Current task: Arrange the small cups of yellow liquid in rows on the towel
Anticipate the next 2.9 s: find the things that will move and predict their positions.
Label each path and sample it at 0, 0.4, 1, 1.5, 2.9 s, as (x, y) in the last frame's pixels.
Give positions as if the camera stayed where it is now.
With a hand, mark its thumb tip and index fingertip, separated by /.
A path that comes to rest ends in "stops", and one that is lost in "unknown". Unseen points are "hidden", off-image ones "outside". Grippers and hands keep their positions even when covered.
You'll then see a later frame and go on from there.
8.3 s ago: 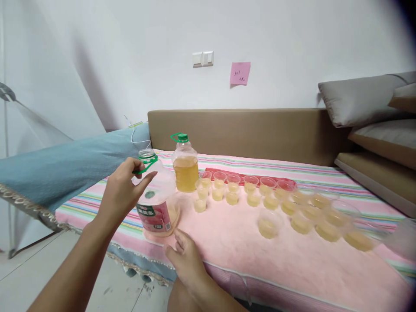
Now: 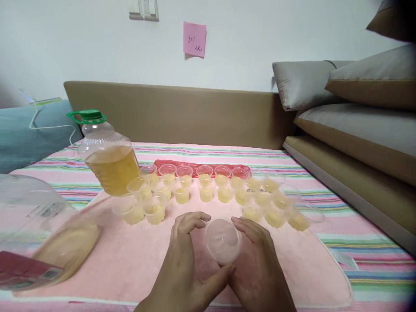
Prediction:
stack of clear plastic cups: (222, 242) (221, 243) (233, 237) (331, 201) (335, 211)
small clear plastic cup: (222, 239) (220, 240) (184, 210) (204, 227) (216, 223)
left hand: (221, 260)/(206, 228) (217, 259)/(203, 230) (177, 221)/(144, 215) (206, 236)/(192, 211) (210, 226)/(201, 207)
right hand: (233, 256)/(237, 227) (231, 256)/(235, 228) (233, 250)/(244, 223) (322, 211)/(354, 191) (323, 207)/(359, 206)

